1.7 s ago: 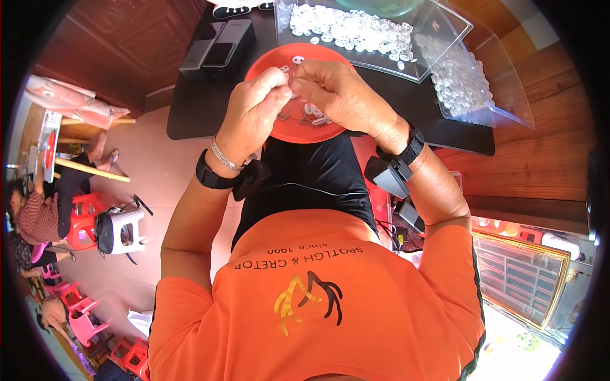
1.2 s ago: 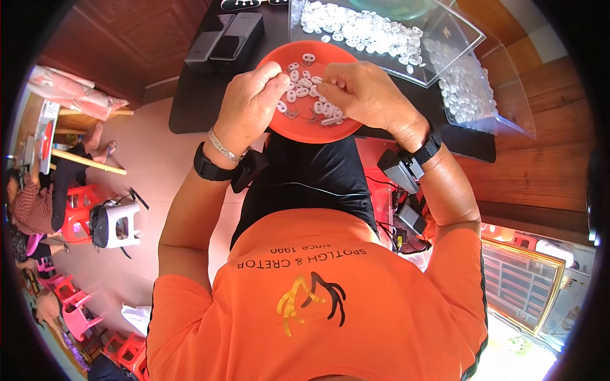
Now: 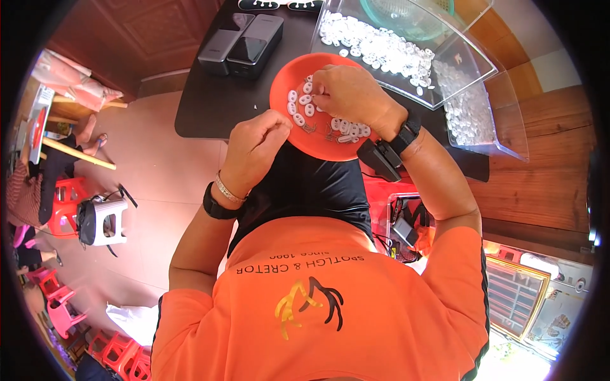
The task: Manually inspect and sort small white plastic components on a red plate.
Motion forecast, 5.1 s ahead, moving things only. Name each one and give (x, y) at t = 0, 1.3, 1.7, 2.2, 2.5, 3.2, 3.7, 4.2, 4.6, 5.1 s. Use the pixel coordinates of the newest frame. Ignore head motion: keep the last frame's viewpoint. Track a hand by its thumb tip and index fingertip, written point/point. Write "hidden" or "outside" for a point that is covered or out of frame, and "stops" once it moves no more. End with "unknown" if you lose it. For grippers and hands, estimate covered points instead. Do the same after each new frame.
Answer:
red plastic plate: (323, 106) (323, 106) (323, 106) (323, 106) (325, 104) (307, 117) (289, 139) (284, 147) (287, 135) (286, 160)
clear plastic bin of white parts: (389, 46) (389, 46) (389, 46) (389, 46) (386, 40) (385, 41) (406, 52) (418, 43) (361, 109) (333, 279)
small white oval plastic piece: hidden (315, 99) (313, 116) (257, 122) (286, 127) (266, 134) (240, 165) (234, 174) hidden hidden
left hand: (284, 127)/(285, 130) (316, 106)/(311, 110) (316, 119)/(311, 131) (253, 119)/(259, 124) (282, 123)/(284, 131) (261, 138)/(269, 140) (232, 165)/(240, 163) (225, 173)/(234, 170) (221, 161)/(228, 150) (197, 187)/(224, 157)
right hand: (318, 95)/(322, 88) (325, 101)/(318, 96) (324, 123)/(326, 119) (481, 70)/(505, 69) (464, 50)/(490, 50) (470, 46)/(465, 35) (496, 55)/(489, 42) (545, 54)/(537, 36) unknown

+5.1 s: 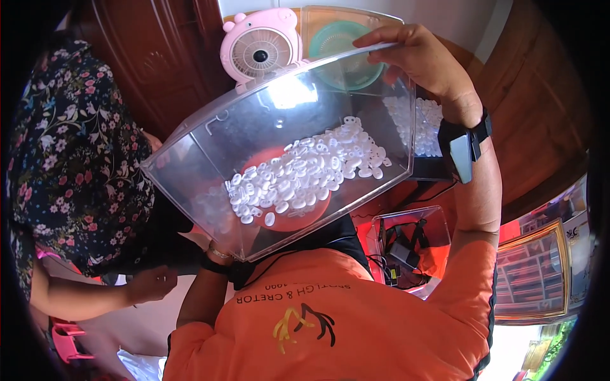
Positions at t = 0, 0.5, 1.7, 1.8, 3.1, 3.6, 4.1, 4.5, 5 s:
red plastic plate: (284, 188) (274, 203) (243, 191) (241, 191) (230, 189) (234, 195) (245, 203) (249, 206) (271, 185)
clear plastic bin of white parts: (295, 152) (290, 160) (310, 131) (309, 129) (293, 136) stops
small white oval plastic piece: hidden hidden (218, 222) (216, 222) (205, 218) (208, 221) (217, 230) (217, 233) (231, 215)
left hand: (234, 200)/(250, 183) (235, 219)/(242, 214) (213, 223)/(220, 225) (210, 222)/(217, 223) (198, 216)/(204, 219) (204, 219)/(211, 222) (211, 227)/(218, 230) (212, 232)/(218, 233) (223, 250)/(225, 241)
right hand: (375, 55)/(360, 47) (363, 60)/(349, 53) (357, 90)/(354, 87) (356, 91)/(353, 88) (346, 99)/(349, 87) (283, 152)/(275, 145) (293, 156)/(284, 148) (300, 152)/(290, 140) (322, 262)/(311, 253)

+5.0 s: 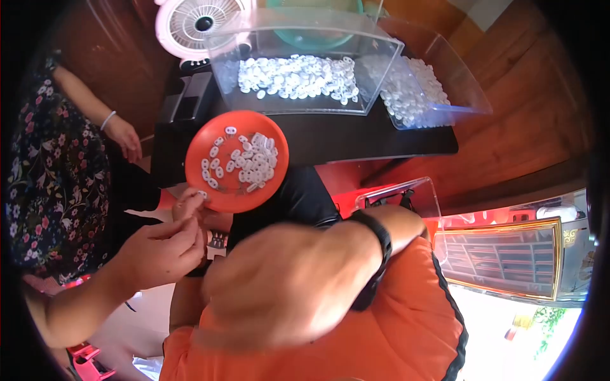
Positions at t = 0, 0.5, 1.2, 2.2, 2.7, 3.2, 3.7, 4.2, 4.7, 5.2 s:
red plastic plate: (236, 161) (230, 145) (231, 133) (231, 128) (229, 125) (222, 127) (223, 128) (227, 127) (226, 131) (243, 135)
small white oval plastic piece: (202, 194) hidden hidden hidden hidden (197, 221) (233, 236) (238, 233) (231, 211) (219, 167)
left hand: (196, 237)/(197, 226) (237, 200)/(235, 196) (230, 174)/(226, 175) (191, 177)/(201, 175) (188, 174)/(202, 171) (191, 219)/(205, 216) (228, 236)/(240, 241) (234, 232)/(243, 239) (227, 212)/(235, 219) (215, 168)/(224, 171)
right hand: (248, 323)/(232, 315) (277, 173)/(266, 173) (285, 125)/(284, 116) (275, 160)/(276, 134) (272, 157)/(275, 132) (271, 155)/(274, 131) (269, 159)/(272, 135) (271, 160)/(273, 136) (273, 142)/(271, 126) (250, 116)/(248, 114)

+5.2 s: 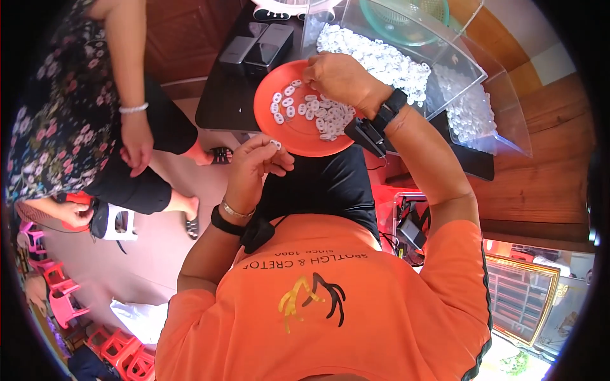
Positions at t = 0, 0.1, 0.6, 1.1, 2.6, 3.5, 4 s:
small white oval plastic piece: (276, 144) (279, 142) (288, 147) (297, 127) (311, 145) (295, 144) (284, 146)
thin metal spring clip: hidden hidden hidden hidden (314, 142) (300, 139) (289, 140)
left hand: (271, 144)/(281, 150) (274, 141)/(283, 147) (281, 146)/(289, 153) (292, 127)/(300, 139) (310, 147)/(306, 157) (292, 146)/(291, 159) (278, 147)/(282, 160)
right hand: (315, 84)/(312, 80) (316, 85)/(315, 81) (321, 77)/(322, 74) (337, 86)/(332, 96) (320, 139)/(325, 139) (336, 102)/(331, 102) (325, 98)/(320, 90)

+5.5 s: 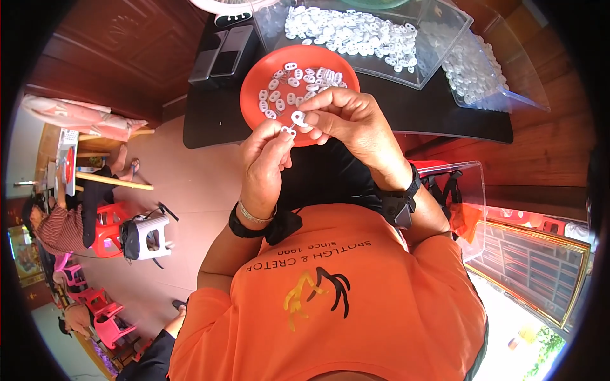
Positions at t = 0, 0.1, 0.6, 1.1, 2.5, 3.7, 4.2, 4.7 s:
small white oval plastic piece: (289, 131) (289, 132) (292, 134) (293, 136) (294, 140) (296, 143) (306, 149) (305, 152)
small white oval plastic piece: (299, 118) (299, 119) (299, 120) (300, 122) (303, 128) (299, 133) (303, 140) (304, 148)
left hand: (286, 133)/(288, 146) (285, 134)/(287, 148) (289, 136)/(289, 150) (289, 137)/(291, 152) (291, 140)/(291, 156) (291, 139)/(301, 148) (291, 137)/(307, 146) (286, 143)/(296, 160)
right hand: (308, 117)/(303, 112) (309, 119)/(302, 112) (308, 122)/(302, 115) (310, 122)/(303, 115) (313, 123)/(305, 122) (305, 147)/(302, 134) (297, 158)/(297, 131) (295, 164)/(299, 142)

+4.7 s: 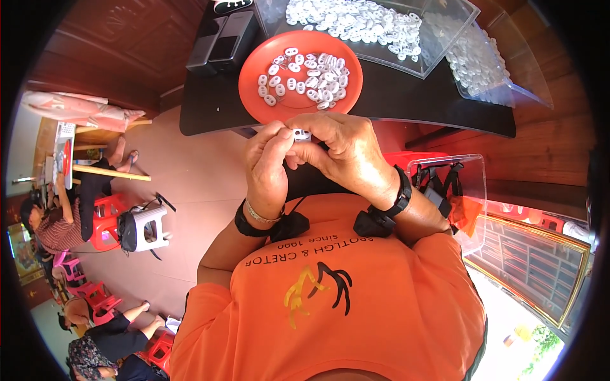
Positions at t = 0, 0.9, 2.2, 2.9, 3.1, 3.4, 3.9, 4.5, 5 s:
small white oval plastic piece: hidden hidden hidden hidden hidden (312, 86) (293, 100) (287, 119) (283, 134)
left hand: (283, 129)/(294, 147) (250, 131)/(273, 136) (276, 135)/(292, 144) (280, 138)/(295, 147) (284, 139)/(298, 147) (281, 137)/(296, 145) (285, 107)/(300, 108) (295, 133)/(295, 149) (277, 134)/(287, 142)

